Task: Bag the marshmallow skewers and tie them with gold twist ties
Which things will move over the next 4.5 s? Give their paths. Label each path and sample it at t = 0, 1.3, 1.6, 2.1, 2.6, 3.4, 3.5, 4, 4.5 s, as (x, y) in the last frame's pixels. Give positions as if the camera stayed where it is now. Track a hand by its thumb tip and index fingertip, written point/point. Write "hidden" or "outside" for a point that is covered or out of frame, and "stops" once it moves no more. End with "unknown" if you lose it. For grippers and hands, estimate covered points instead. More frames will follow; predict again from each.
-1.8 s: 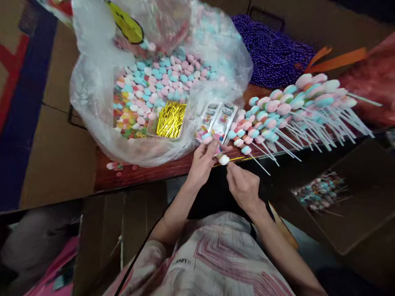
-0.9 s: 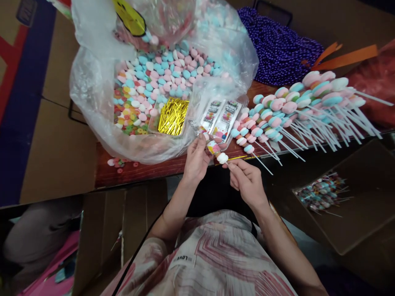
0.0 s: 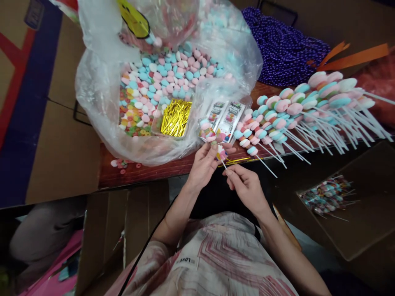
pastel marshmallow skewer: (215, 144) (149, 132) (151, 132) (157, 128) (161, 126) (214, 141) (219, 144) (224, 143) (228, 141)
clear printed candy bag: (213, 140) (147, 127) (150, 127) (156, 123) (160, 121) (216, 135) (221, 136) (226, 136) (230, 134)
gold twist tie: hidden hidden hidden (174, 107) (178, 118) (209, 159) (212, 164) (220, 163) (226, 161)
left hand: (219, 143)/(222, 141) (155, 143)/(161, 144) (157, 143)/(157, 147) (162, 141)/(162, 143) (165, 140)/(163, 144) (208, 155)/(208, 157) (214, 160)/(214, 160) (223, 163)/(221, 163) (228, 161)/(225, 160)
right hand: (226, 170)/(225, 180) (178, 117)/(179, 123) (175, 111)/(180, 119) (176, 106)/(176, 113) (175, 119)/(176, 125) (212, 157)/(216, 162) (214, 162)/(221, 165) (225, 162)/(224, 167) (230, 162)/(223, 165)

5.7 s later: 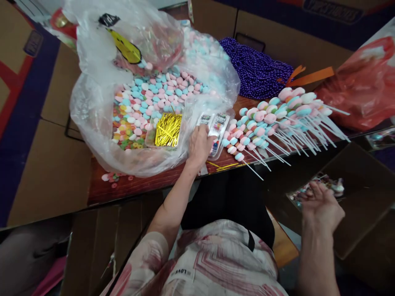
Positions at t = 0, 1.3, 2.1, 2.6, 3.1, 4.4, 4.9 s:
pastel marshmallow skewer: hidden hidden hidden (243, 148) (241, 154) (237, 169) (230, 164)
clear printed candy bag: (216, 132) (218, 168) (209, 158) (205, 152) (205, 148) (212, 156) (215, 156)
left hand: (214, 137)/(211, 134) (214, 162)/(212, 164) (199, 152)/(196, 155) (193, 144)/(192, 149) (192, 142)/(193, 148) (205, 146)/(204, 147) (213, 149)/(213, 148)
right hand: (323, 180)/(320, 185) (232, 166)/(231, 179) (248, 150)/(247, 162) (248, 153)/(248, 152) (255, 166)/(252, 168) (253, 181)/(251, 180) (246, 178)/(241, 178)

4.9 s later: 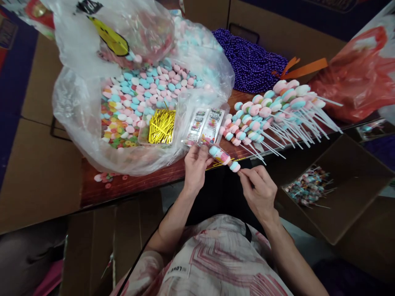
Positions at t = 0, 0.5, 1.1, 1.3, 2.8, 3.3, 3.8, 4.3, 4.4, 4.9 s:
pastel marshmallow skewer: (225, 160) (210, 150) (202, 144) (196, 143) (195, 138) (210, 147) (218, 146) (212, 145) (213, 145) (230, 165)
clear printed candy bag: (210, 151) (204, 146) (199, 141) (194, 141) (196, 134) (212, 140) (221, 141) (214, 139) (214, 139) (229, 164)
gold twist tie: hidden hidden hidden hidden (181, 155) (206, 165) (211, 162) (211, 161) (213, 161) (235, 166)
left hand: (208, 144)/(208, 143) (210, 146)/(210, 145) (214, 152)/(216, 151) (210, 156)/(215, 156) (188, 157)/(186, 159) (207, 159)/(205, 164) unknown
right hand: (241, 172)/(237, 173) (229, 173)/(224, 173) (220, 170)/(218, 177) (214, 169)/(214, 178) (187, 157)/(195, 163) unknown

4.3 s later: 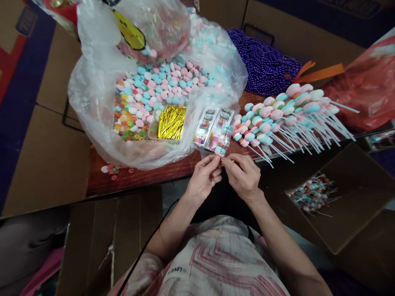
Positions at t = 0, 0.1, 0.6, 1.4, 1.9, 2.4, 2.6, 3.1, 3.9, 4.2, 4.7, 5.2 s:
pastel marshmallow skewer: (223, 144) (223, 144) (240, 165) hidden hidden hidden hidden hidden hidden hidden hidden hidden
clear printed candy bag: (225, 138) (225, 138) (239, 164) hidden hidden hidden hidden hidden hidden hidden hidden hidden
gold twist tie: (221, 160) (222, 160) (246, 167) hidden hidden hidden hidden hidden hidden hidden hidden hidden
pastel marshmallow skewer: hidden hidden hidden hidden hidden hidden hidden hidden hidden hidden (265, 132) (261, 140)
clear printed candy bag: hidden hidden hidden (221, 130) (228, 131) (226, 162) (228, 164) (220, 156) (220, 155) (224, 156) (216, 143) (215, 134)
left hand: (224, 157)/(221, 160) (225, 158)/(222, 161) (227, 161)/(236, 176) (217, 129)/(216, 127) (226, 128)/(226, 132) (231, 158)/(225, 157) (228, 156)/(225, 158) (221, 153)/(215, 153) (214, 149)/(210, 150) (213, 147)/(213, 148) (202, 134)/(203, 138) (199, 128)/(203, 132)
right hand: (227, 163)/(219, 161) (226, 163)/(220, 163) (244, 166)/(241, 171) (323, 184)/(314, 186) (246, 165)/(246, 161) (239, 161)/(237, 172) (243, 159)/(242, 174) (237, 157)/(234, 159) (237, 154)/(242, 169) (242, 148)/(247, 167) (272, 135)/(273, 137) (273, 157)/(270, 157)

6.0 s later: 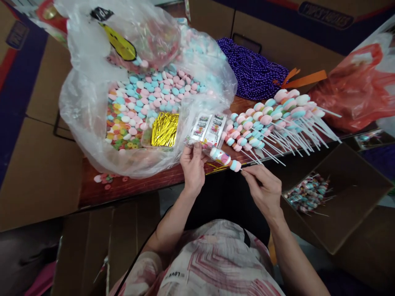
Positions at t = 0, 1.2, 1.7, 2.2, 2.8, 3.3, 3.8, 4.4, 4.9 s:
pastel marshmallow skewer: (226, 160) (217, 159) (216, 157) (203, 147) (145, 148) (132, 145) (134, 144) (130, 146) (133, 142)
clear printed candy bag: (210, 150) (205, 150) (214, 155) (201, 145) (142, 145) (129, 141) (131, 141) (127, 142) (130, 139)
left hand: (200, 141)/(200, 144) (213, 149)/(212, 147) (218, 154)/(220, 156) (214, 156)/(217, 155) (156, 159)/(163, 155) (143, 155)/(144, 162) (142, 154)/(144, 158) (140, 155)/(142, 160) (143, 153)/(141, 159)
right hand: (244, 172)/(240, 173) (232, 176)/(230, 181) (224, 168)/(227, 179) (217, 173)/(218, 184) (177, 156)/(180, 166) (158, 127)/(158, 131) (157, 131)/(157, 134) (153, 137)/(152, 138) (148, 114)/(151, 116)

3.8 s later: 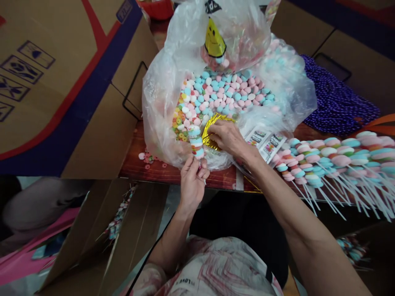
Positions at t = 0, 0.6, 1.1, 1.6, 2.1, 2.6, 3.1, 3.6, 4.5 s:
pastel marshmallow skewer: (196, 143) (193, 143) (198, 142) (241, 151) (279, 181) (287, 184) (290, 182) (311, 217) hidden
clear printed candy bag: (195, 139) (192, 139) (197, 137) (242, 146) (283, 177) (292, 180) (294, 178) (310, 217) hidden
gold twist tie: hidden hidden (218, 125) (235, 168) (266, 197) (272, 198) (280, 204) (305, 210) hidden
left hand: (202, 156)/(199, 159) (200, 157)/(197, 160) (205, 156)/(197, 159) (237, 170)/(231, 168) (276, 196)/(260, 194) (279, 199)/(273, 192) (292, 202)/(277, 198) (308, 214)/(310, 236) (260, 158)/(266, 158)
right hand: (211, 133)/(208, 136) (205, 138)/(202, 137) (221, 119)/(221, 121) (239, 169)/(239, 171) (267, 198)/(269, 199) (271, 195)/(272, 198) (284, 203)/(272, 200) (320, 222)/(316, 223) (331, 243)/(326, 237)

